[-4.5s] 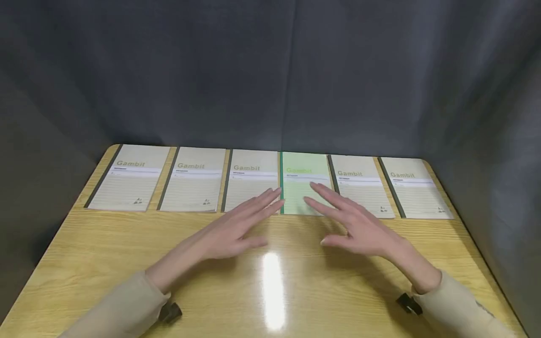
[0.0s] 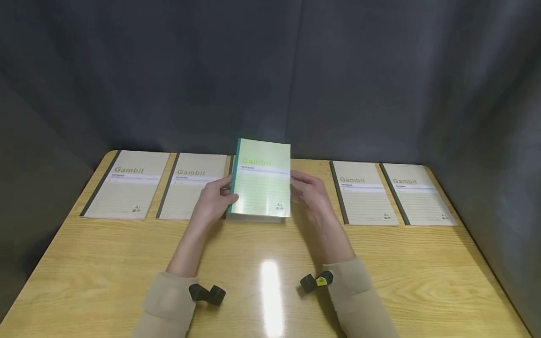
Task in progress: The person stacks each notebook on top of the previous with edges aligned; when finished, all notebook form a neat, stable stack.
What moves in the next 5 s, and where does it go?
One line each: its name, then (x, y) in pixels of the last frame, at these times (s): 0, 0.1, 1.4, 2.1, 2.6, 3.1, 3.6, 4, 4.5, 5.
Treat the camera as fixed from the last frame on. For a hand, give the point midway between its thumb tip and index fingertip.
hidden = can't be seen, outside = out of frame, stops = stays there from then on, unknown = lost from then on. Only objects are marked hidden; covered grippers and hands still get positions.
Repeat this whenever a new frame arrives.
left hand: (238, 184) (236, 186) (234, 191) (235, 187) (237, 181) (236, 181) (237, 181) (237, 181) (238, 178) (293, 173)
right hand: (289, 176) (286, 178) (283, 181) (282, 182) (281, 182) (281, 183) (281, 184) (281, 184) (289, 180) (356, 172)

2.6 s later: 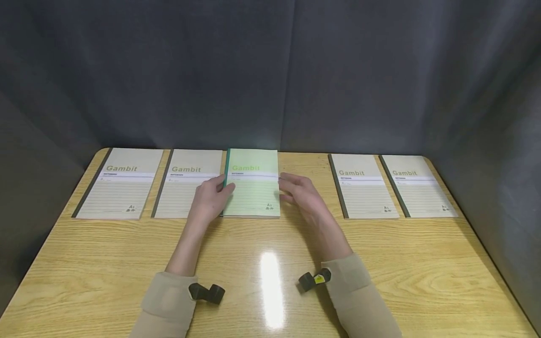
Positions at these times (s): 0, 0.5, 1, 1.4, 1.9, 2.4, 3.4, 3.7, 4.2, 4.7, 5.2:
beige notebook with dark spine: (362, 185) (362, 185) (362, 185) (362, 185) (362, 185) (362, 185) (363, 185) (361, 186) (356, 182) (290, 167) (254, 174)
left hand: (233, 178) (232, 177) (233, 178) (234, 178) (235, 174) (291, 168) (341, 181) (337, 187) (324, 186) (261, 170) (229, 178)
right hand: (279, 177) (279, 179) (279, 180) (279, 180) (287, 176) (355, 166) (386, 177) (383, 181) (372, 183) (316, 168) (280, 172)

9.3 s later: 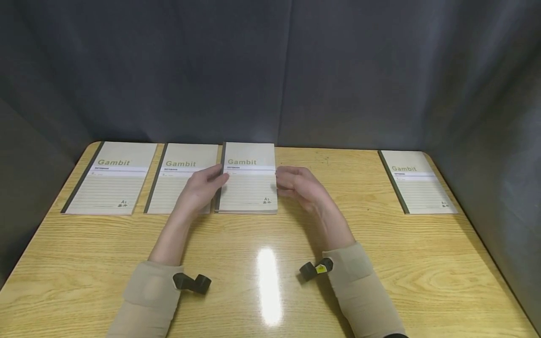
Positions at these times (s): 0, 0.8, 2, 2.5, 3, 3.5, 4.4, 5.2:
beige notebook with dark spine: (416, 181) (416, 181) (416, 181) (416, 181) (415, 182) (415, 181) (397, 186) (287, 164)
left hand: (228, 169) (228, 168) (243, 160) (345, 167) (381, 182) (386, 182) (372, 189) (261, 156)
right hand: (277, 172) (278, 171) (318, 158) (398, 159) (423, 171) (424, 172) (403, 182) (312, 158)

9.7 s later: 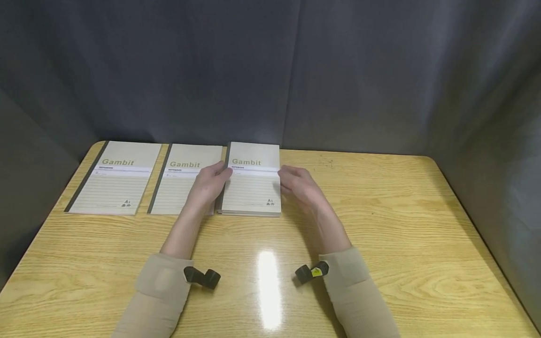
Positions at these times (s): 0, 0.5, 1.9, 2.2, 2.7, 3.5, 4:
beige notebook with dark spine: (186, 177) (186, 177) (186, 177) (186, 178) (185, 179) (174, 170) (184, 155)
left hand: (231, 165) (231, 165) (169, 160) (168, 160) (161, 159) (154, 157) (159, 147)
right hand: (280, 169) (284, 168) (203, 166) (202, 169) (203, 171) (205, 173) (224, 167)

